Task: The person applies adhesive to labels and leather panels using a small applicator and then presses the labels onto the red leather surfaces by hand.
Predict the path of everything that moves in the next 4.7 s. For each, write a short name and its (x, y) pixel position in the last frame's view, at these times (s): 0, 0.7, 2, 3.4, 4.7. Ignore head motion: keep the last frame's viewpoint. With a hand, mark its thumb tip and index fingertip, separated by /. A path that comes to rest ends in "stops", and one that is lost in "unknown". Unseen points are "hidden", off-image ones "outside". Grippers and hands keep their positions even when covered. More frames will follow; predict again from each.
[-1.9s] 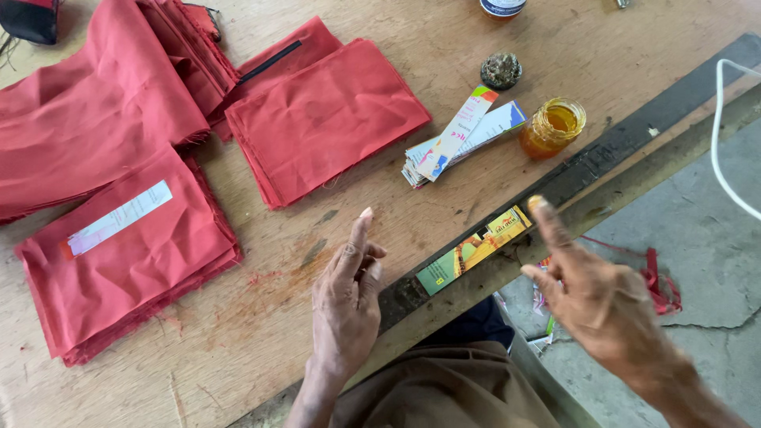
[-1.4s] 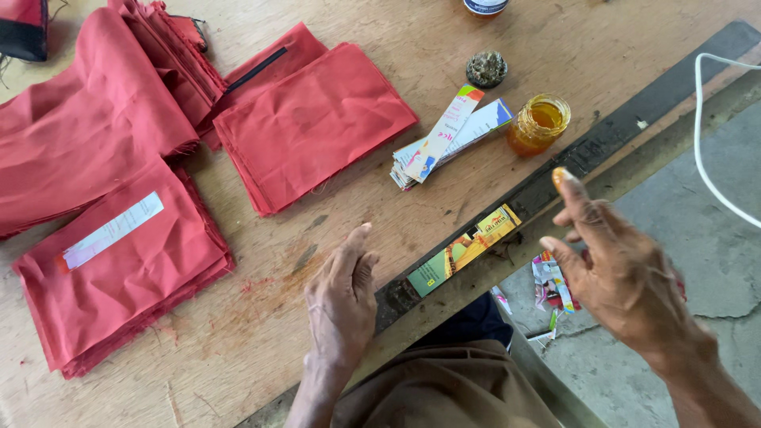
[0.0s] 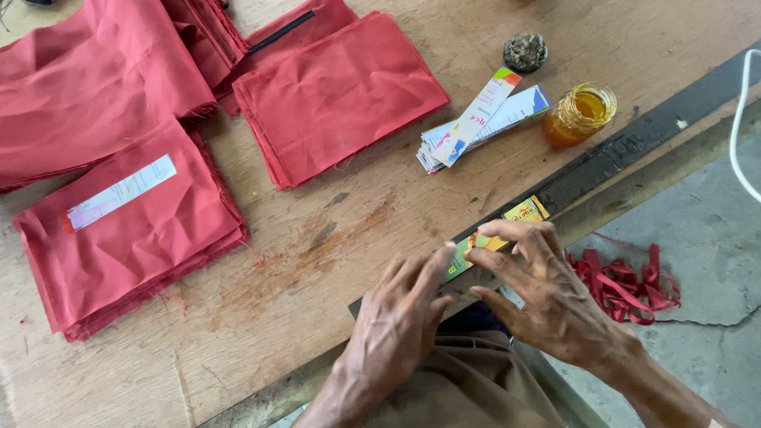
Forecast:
paper label strip with green-yellow side and red bottle picture: (490, 239) (474, 247) (498, 234) (544, 210) (538, 208)
red rectangular panel: (342, 97) (342, 97) (342, 97) (342, 97) (316, 207)
left hand: (449, 301)/(445, 247) (441, 312)/(399, 231) (424, 295)/(397, 231) (380, 206)/(363, 174) (309, 288)/(342, 275)
right hand: (472, 295)/(468, 254) (459, 288)/(435, 253) (475, 269)/(468, 247) (587, 204)/(608, 197) (577, 204)/(590, 190)

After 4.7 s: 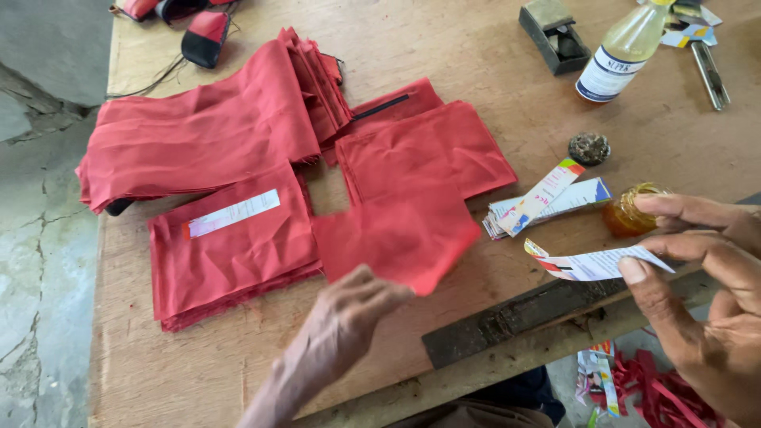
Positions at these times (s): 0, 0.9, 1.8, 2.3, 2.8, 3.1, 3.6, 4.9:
paper label strip with green-yellow side and red bottle picture: (594, 264) (522, 287) (440, 305) (400, 273) (396, 268) stops
red rectangular panel: (395, 238) (409, 306) stops
left hand: (383, 300)/(414, 294) (387, 352)/(378, 323) (379, 324)/(369, 326) (349, 292)/(338, 296) (350, 287)/(342, 288) (353, 287)/(341, 285) (354, 283)/(310, 254) (352, 288)/(297, 258)
right hand: (630, 261)/(642, 250) (546, 289)/(550, 270) (506, 298)/(502, 289) (448, 266)/(456, 259) (441, 262)/(449, 254) (441, 262)/(450, 252) (492, 231)/(508, 196) (463, 235)/(480, 200)

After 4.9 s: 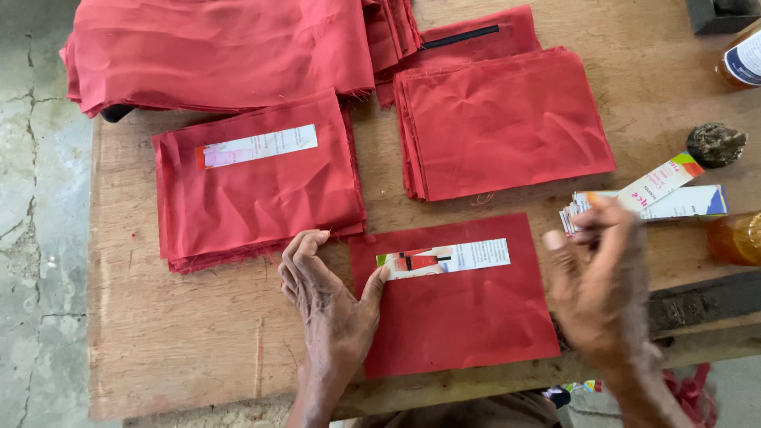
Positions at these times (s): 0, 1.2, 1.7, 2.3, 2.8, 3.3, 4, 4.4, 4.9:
paper label strip with green-yellow side and red bottle picture: (442, 259) (452, 264) (430, 270) (447, 265) (437, 275) (451, 276) (442, 340) (430, 308) (476, 350)
red rectangular panel: (454, 295) (454, 295) (454, 295) (454, 295) (454, 295) (462, 312) (433, 338) (411, 323) (503, 320)
left hand: (385, 273)/(324, 233) (418, 313)/(367, 266) (392, 322)/(359, 279) (435, 315)/(392, 259) (377, 320)/(335, 276) (377, 301)/(376, 293) (417, 363)/(337, 268) (341, 339)/(256, 270) (459, 389)/(330, 297)
right hand: (540, 232)/(576, 192) (514, 300)/(543, 239) (422, 312)/(442, 248) (521, 304)/(555, 242) (451, 316)/(465, 257) (499, 310)/(541, 205) (420, 382)/(403, 206) (498, 316)/(532, 182) (549, 334)/(622, 239)

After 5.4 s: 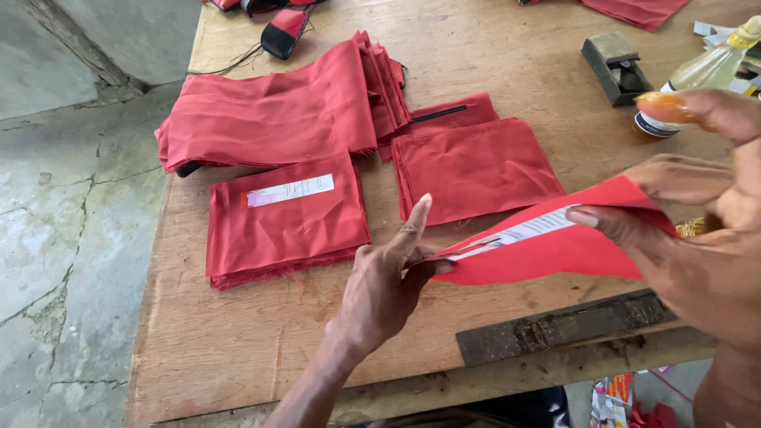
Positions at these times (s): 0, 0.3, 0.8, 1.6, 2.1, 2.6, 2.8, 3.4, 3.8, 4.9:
paper label strip with green-yellow side and red bottle picture: (511, 235) (499, 258) (297, 186) (290, 184) stops
red rectangular panel: (541, 247) (511, 262) (298, 217) (295, 208) stops
paper label strip with pink lettering and green-orange tip: (595, 213) (595, 213) (595, 213) (595, 213) (595, 213) (595, 213) (595, 213) (606, 208) (620, 179) (607, 314)
left hand: (434, 263)/(420, 190) (423, 288)/(395, 222) (226, 217)/(173, 172) (217, 199)/(186, 162) (448, 192)/(454, 170) (535, 218)/(556, 156) (586, 192)/(583, 179) (586, 206)/(582, 193) (595, 178)/(595, 159) (592, 307)/(600, 277)
right hand: (579, 208)/(659, 106) (572, 233)/(604, 152) (371, 175)/(386, 108) (476, 174)/(471, 136) (670, 246)/(675, 205) (717, 285)/(725, 249) (725, 282)/(740, 240) (698, 280)/(707, 230) (714, 278)/(710, 225) (711, 282)/(731, 225)

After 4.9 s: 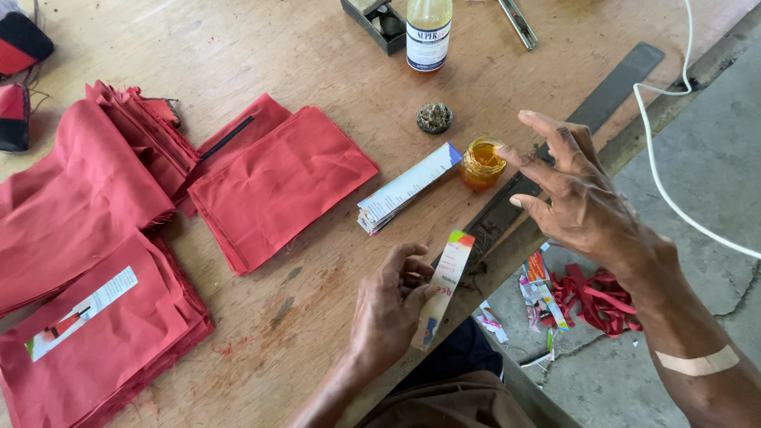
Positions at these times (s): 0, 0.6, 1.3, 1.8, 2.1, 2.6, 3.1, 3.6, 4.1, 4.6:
left hand: (432, 285)/(427, 252) (439, 275)/(443, 265) (436, 279)/(444, 267) (398, 286)/(412, 268) (372, 292)/(372, 274) (364, 301)/(358, 287) (367, 335)/(348, 298) (347, 328)/(337, 305) (366, 338)/(353, 321) (407, 344)/(402, 331)
right hand: (513, 208)/(497, 155) (514, 289)/(517, 227) (486, 324)/(491, 239) (469, 356)/(453, 271) (454, 375)/(431, 297) (493, 320)/(490, 243) (487, 308)/(479, 229) (456, 354)/(422, 287) (462, 355)/(411, 303) (511, 313)/(461, 268)

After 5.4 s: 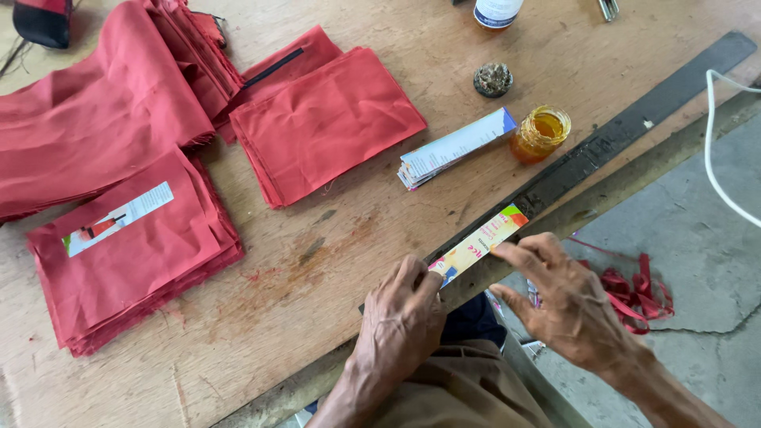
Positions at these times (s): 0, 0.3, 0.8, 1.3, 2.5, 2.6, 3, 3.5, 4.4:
paper label strip with pink lettering and green-orange tip: (477, 246) (475, 248) (475, 249) (475, 248) (472, 248) (473, 250) (567, 206) (537, 246) (518, 257)
red rectangular panel: (329, 125) (329, 125) (329, 125) (329, 125) (329, 125) (329, 125) (329, 125) (329, 125) (346, 119)
left hand: (438, 301)/(440, 282) (438, 299)/(433, 292) (442, 301)/(434, 281) (438, 302)/(439, 281) (438, 301)/(430, 278) (432, 293)/(427, 269) (430, 286)/(412, 257) (344, 202)/(348, 155) (334, 151)/(336, 132)
right hand: (493, 294)/(495, 248) (469, 301)/(468, 257) (448, 296)/(445, 255) (470, 296)/(467, 252) (445, 284)/(445, 263) (449, 275)/(450, 259) (588, 207)/(603, 199) (556, 253)/(569, 233) (533, 261)/(540, 241)

